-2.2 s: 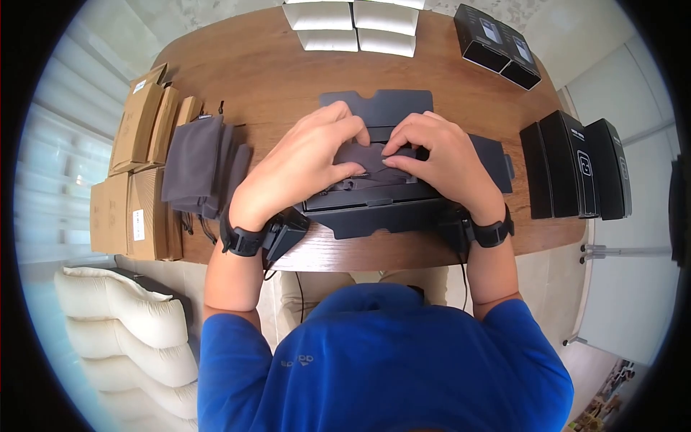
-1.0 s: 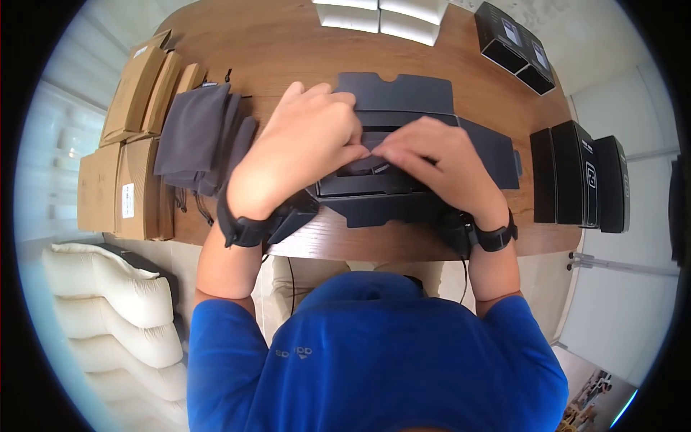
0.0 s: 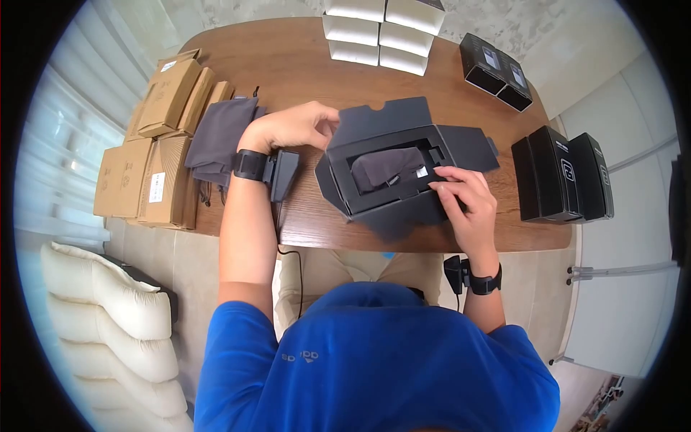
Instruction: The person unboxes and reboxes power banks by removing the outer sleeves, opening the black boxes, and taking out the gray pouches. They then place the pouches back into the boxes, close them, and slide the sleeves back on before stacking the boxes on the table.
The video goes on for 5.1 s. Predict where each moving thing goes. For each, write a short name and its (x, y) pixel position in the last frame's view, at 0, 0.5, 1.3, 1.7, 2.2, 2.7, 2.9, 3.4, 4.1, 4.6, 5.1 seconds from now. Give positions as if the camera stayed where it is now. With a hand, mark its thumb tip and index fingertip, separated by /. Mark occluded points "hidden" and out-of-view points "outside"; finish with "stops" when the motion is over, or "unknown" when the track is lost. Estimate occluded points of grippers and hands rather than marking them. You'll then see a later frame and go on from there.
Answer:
black box with robot face: (391, 173) (408, 153) (414, 150) (409, 155) (410, 158) (410, 163) (411, 163) (412, 163) (423, 162) stops
gray fabric pouch: (387, 168) (387, 168) (387, 168) (405, 144) (402, 150) (401, 149) (397, 151) (403, 156) (414, 157) hidden hidden
left hand: (328, 145)/(343, 134) (346, 133)/(362, 126) (386, 137)/(388, 121) (387, 135)/(390, 122) (389, 121)/(389, 123) (389, 117)/(387, 125) (390, 117)/(387, 124) (390, 118)/(387, 126) (373, 131)/(383, 118) (375, 137)/(391, 128) (396, 157)/(412, 131)
right hand: (439, 189)/(435, 185) (425, 181)/(436, 163) (427, 181)/(434, 163) (428, 157)/(422, 144) (415, 157)/(414, 136) (422, 155)/(425, 147) (419, 155)/(421, 148) (419, 175)/(416, 171) (472, 221)/(471, 218) (425, 216)/(427, 176) (420, 211)/(423, 173)

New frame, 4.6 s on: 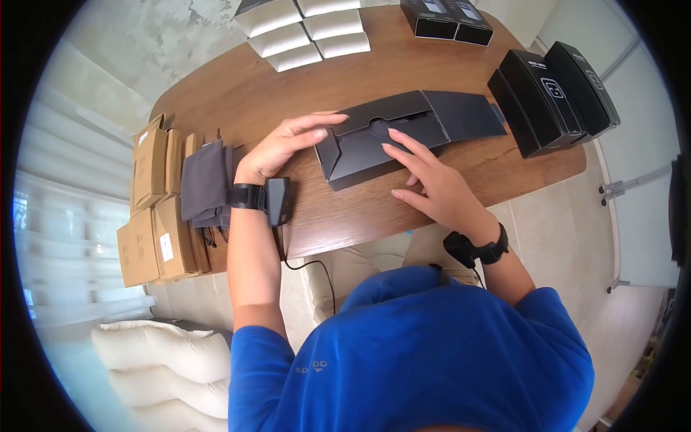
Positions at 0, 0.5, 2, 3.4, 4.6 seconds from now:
black box with robot face: (380, 140) (384, 139) (338, 146) (355, 142) (373, 131)
left hand: (326, 134)/(343, 118) (355, 144)/(362, 112) (286, 86)/(322, 111) (307, 93)/(327, 117) (322, 111)/(332, 121)
right hand: (404, 191)/(390, 151) (400, 187)/(387, 149) (340, 128)/(298, 109) (328, 194)/(301, 161) (440, 110)/(430, 110)

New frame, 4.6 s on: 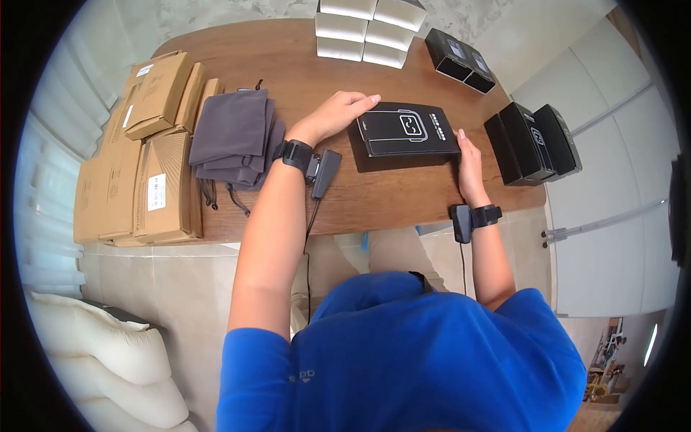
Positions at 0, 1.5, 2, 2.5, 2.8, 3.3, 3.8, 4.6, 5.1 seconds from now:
black box with robot face: (405, 134) (401, 139) (387, 143) (375, 143) (375, 140) (373, 138) (375, 139) (384, 141) (391, 141)
left hand: (379, 101)/(373, 115) (360, 93)/(363, 113) (352, 91)/(355, 111) (347, 88)/(348, 110) (351, 86)/(348, 109) (352, 84)/(348, 106) (351, 85)/(347, 106) (357, 87)/(354, 109) (362, 89)/(361, 110)
right hand: (461, 132)/(447, 132) (452, 137)/(442, 136) (461, 136)/(454, 124) (465, 164)/(456, 147) (465, 166)/(456, 150) stops

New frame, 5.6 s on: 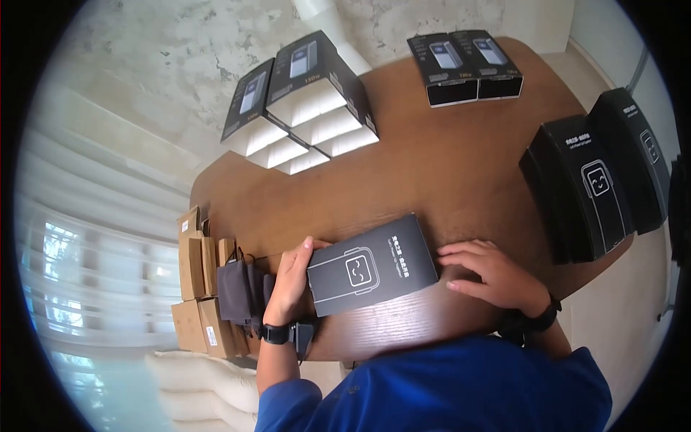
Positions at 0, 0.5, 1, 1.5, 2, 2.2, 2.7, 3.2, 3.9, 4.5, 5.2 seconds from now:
black box with robot face: (370, 265) (388, 273) (377, 270) (370, 156) (419, 129) (436, 116) (436, 116) (432, 119) (396, 168) (419, 197) hidden
printed power bank sleeve: (304, 78) (304, 78) (304, 78) (304, 78) (303, 68) (307, 64) (334, 268) (364, 248) (299, 211) (310, 222) (361, 239)
left hand: (309, 238)/(333, 251) (337, 269)/(334, 278) (365, 307)/(373, 271) (374, 257)/(358, 219) (310, 117)/(297, 90) (316, 125)/(288, 78) (394, 351)/(398, 299) (303, 243)/(314, 242) (241, 238)/(257, 228) (241, 240)/(259, 229) (294, 262)/(285, 220)
right hand: (455, 288)/(445, 263) (433, 284)/(439, 228) (394, 220)/(391, 169) (462, 170)/(404, 163) (490, 143)/(432, 146) (505, 135)/(451, 130) (489, 139)/(441, 137) (485, 140)/(435, 143) (456, 148)/(433, 144) (454, 162)/(444, 153) (412, 225)/(413, 179)

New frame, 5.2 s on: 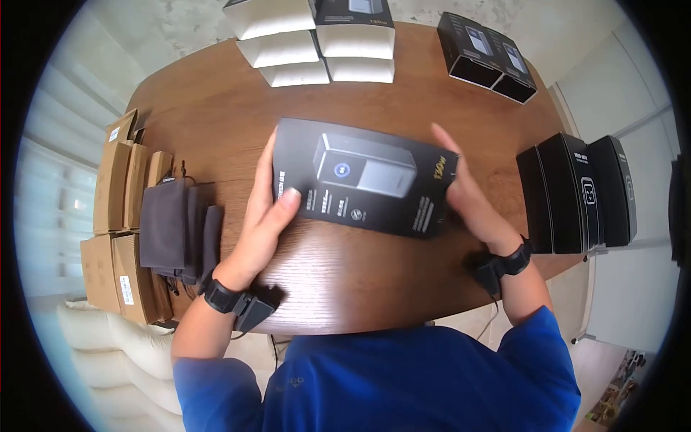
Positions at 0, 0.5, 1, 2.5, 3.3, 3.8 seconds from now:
printed power bank sleeve: (364, 178) (355, 191) (355, 209) outside (514, 42) (514, 42)
left hand: (289, 185)/(274, 128) (293, 169)/(273, 128) (284, 171)/(295, 144) (334, 205)/(348, 199) (344, 222)/(351, 221) (345, 219)/(352, 222)
right hand: (443, 174)/(439, 129) (421, 241)/(413, 150) (425, 238)/(403, 173) (566, 10)/(554, 16) (505, 48)/(530, 37) (499, 52)/(526, 39)

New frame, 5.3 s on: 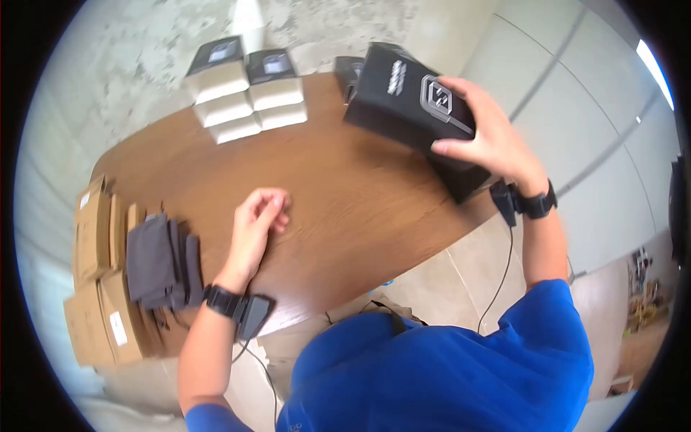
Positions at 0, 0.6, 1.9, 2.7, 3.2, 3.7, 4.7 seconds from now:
black box with robot face: (412, 103) (278, 171) (302, 215) (275, 184) (309, 203) (307, 192) (285, 182)
left hand: (278, 197)/(285, 198) (243, 177)/(241, 176) (289, 219)/(272, 167) (236, 178)/(227, 166) (290, 226)/(260, 167) (301, 246)/(260, 164) (252, 187)/(234, 168)
right hand: (442, 144)/(447, 82) (314, 190)/(302, 135) (330, 155)/(324, 151) (326, 171)/(313, 162) (339, 220)/(311, 159) (345, 214)/(321, 168) (349, 133)/(343, 141)

